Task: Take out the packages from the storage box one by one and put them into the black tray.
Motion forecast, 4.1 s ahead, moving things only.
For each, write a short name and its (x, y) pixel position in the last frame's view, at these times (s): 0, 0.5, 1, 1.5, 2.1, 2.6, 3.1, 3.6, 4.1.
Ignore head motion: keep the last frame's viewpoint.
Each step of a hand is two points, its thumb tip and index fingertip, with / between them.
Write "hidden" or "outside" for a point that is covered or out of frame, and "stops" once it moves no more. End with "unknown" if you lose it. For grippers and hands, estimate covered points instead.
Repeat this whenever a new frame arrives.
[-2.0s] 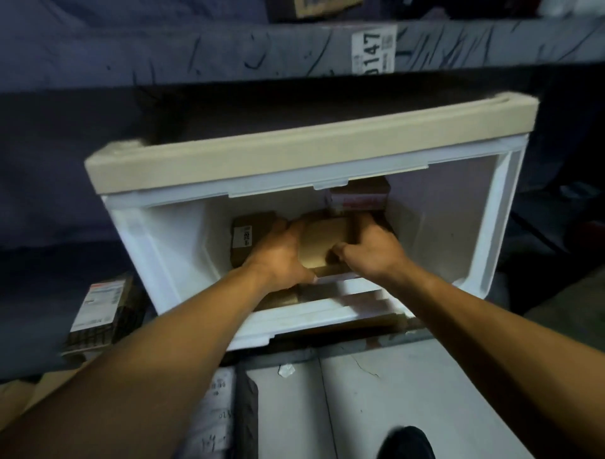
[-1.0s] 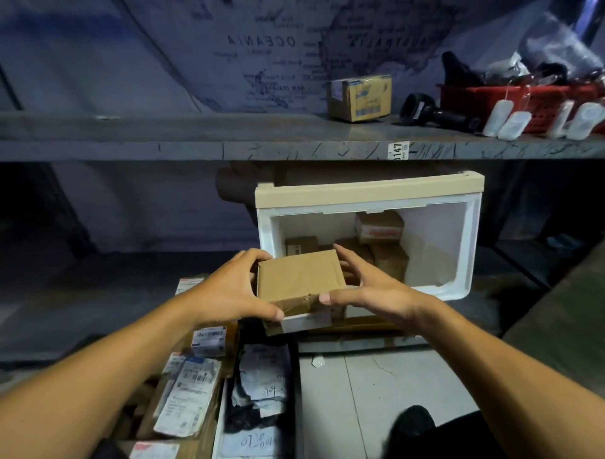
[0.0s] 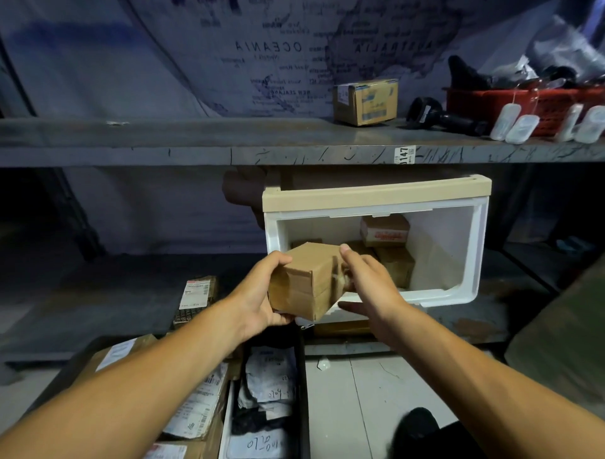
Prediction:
small brown cardboard box with white barcode label: (308, 280) (320, 285) (310, 276) (300, 282) (322, 261) (322, 270) (270, 278) (187, 311) (124, 378)
left hand: (292, 259)/(302, 266) (288, 251)/(303, 266) (290, 247)/(294, 256) (283, 251)/(287, 264) (305, 262)/(304, 248) (298, 268)/(300, 263) (236, 268)/(244, 271) (133, 296)/(141, 301) (59, 365)/(70, 371)
right hand: (342, 245)/(337, 262) (349, 249)/(337, 265) (326, 251)/(324, 263) (318, 311)/(309, 241) (351, 257)/(348, 251) (351, 259)/(339, 275) (301, 264)/(291, 275) (205, 299)/(196, 312) (132, 354)/(129, 365)

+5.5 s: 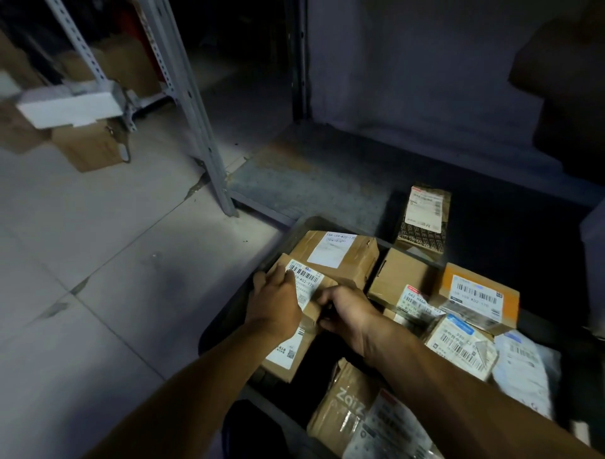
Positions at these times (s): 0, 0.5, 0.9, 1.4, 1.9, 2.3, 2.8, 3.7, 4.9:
small brown cardboard box with white barcode label: (302, 287) (306, 295) (281, 267) stops
left hand: (292, 297)/(289, 266) (306, 278)/(298, 247) (451, 304)/(437, 233) outside outside outside outside outside outside
right hand: (323, 304)/(315, 292) (364, 286)/(368, 260) (512, 348)/(511, 274) outside outside outside outside outside outside

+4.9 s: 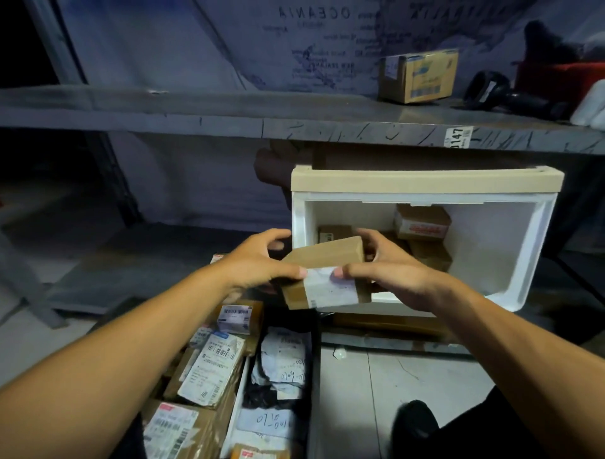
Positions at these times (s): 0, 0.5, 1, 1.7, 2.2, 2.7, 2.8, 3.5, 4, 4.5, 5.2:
taped brown cardboard box with wraparound white label: (324, 274) (337, 261) (332, 271) (339, 256) (337, 259) (347, 263) (352, 265) (338, 265) (263, 266) (155, 301) (59, 392)
left hand: (306, 272)/(293, 235) (329, 239)/(322, 256) (317, 243)/(321, 255) (315, 237)/(318, 243) (312, 222)/(327, 234) (324, 252)/(326, 239) (328, 258)/(327, 233) (307, 247)/(315, 249) (235, 249)/(249, 251) (128, 285)/(142, 287) (29, 375)/(44, 384)
right hand: (333, 279)/(348, 233) (342, 245)/(361, 234) (359, 231)/(351, 243) (361, 238)/(357, 251) (361, 279)/(363, 230) (365, 225)/(358, 241) (377, 226)/(360, 256) (352, 245)/(350, 253) (291, 248)/(287, 253) (185, 282)/(186, 290) (84, 374)/(96, 368)

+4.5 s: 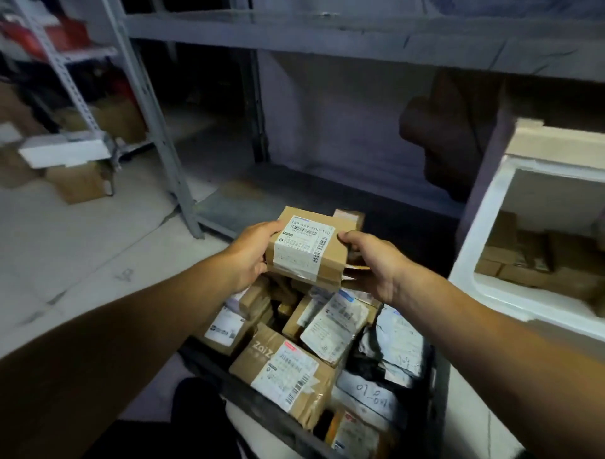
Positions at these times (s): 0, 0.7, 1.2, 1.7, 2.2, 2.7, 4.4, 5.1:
taped brown cardboard box with wraparound white label: (310, 248) (210, 298) (209, 316) (211, 314) (219, 325) hidden hidden hidden
flat cardboard box with red and white label: (502, 237) (502, 237) (502, 237) (502, 237) (502, 237) (502, 237) (496, 227) (561, 240)
left hand: (285, 224)/(296, 229) (192, 276)/(200, 287) (200, 294)/(204, 285) (202, 286)/(201, 282) (256, 281)/(254, 240) (405, 286)/(406, 237) (491, 272)/(488, 258) (512, 254)/(510, 231)
right hand: (338, 236)/(334, 244) (229, 290)/(237, 287) (218, 306)/(222, 304) (229, 283)/(238, 281) (276, 290)/(280, 246) (429, 300)/(440, 246) (501, 255)/(492, 232) (594, 283)/(585, 249)

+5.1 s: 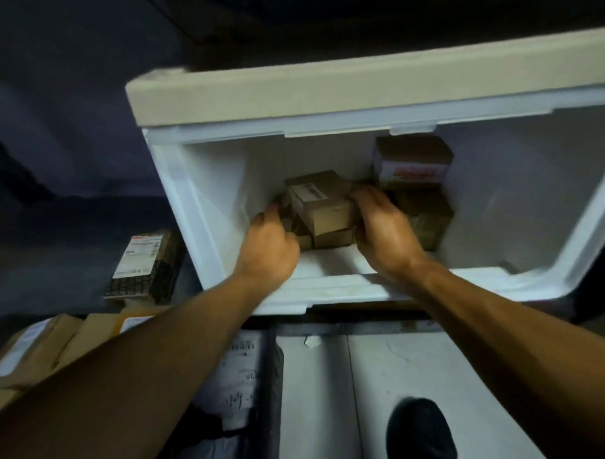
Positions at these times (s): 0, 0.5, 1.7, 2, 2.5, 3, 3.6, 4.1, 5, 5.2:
flat cardboard box with red and white label: (321, 202) (330, 246) (188, 251) (196, 237) (264, 252) (309, 286) (183, 364) outside outside outside
left hand: (283, 234)/(280, 207) (289, 222)/(285, 229) (235, 293)/(191, 243) (249, 267)/(198, 226) (274, 264)/(273, 255) (255, 248)/(261, 243) (160, 286)/(166, 274) outside outside outside
right hand: (361, 235)/(346, 202) (419, 260)/(395, 227) (295, 225)/(293, 214) (291, 178)/(262, 209) (338, 217)/(345, 212) (396, 223)/(375, 227) (311, 288)/(314, 284) (91, 345)/(105, 342) outside outside

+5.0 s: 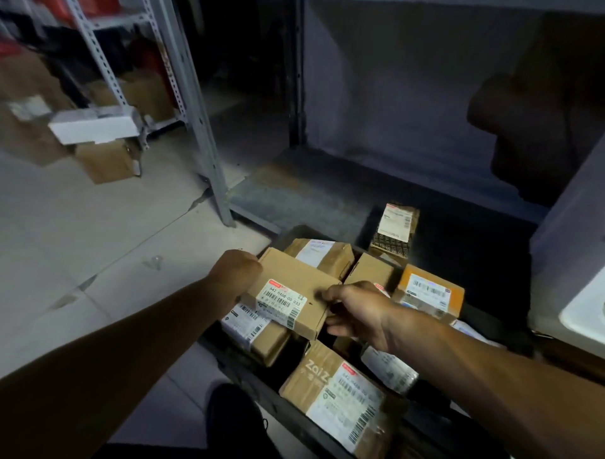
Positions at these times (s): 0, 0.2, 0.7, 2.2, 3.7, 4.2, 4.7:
flat cardboard box with red and white label: (290, 292) (281, 288) (281, 273) (356, 318) hidden hidden hidden
left hand: (256, 269)/(261, 268) (251, 267)/(255, 274) (254, 256)/(256, 266) outside unknown
right hand: (318, 294)/(323, 293) (306, 293)/(310, 291) (302, 284)/(304, 282) outside unknown

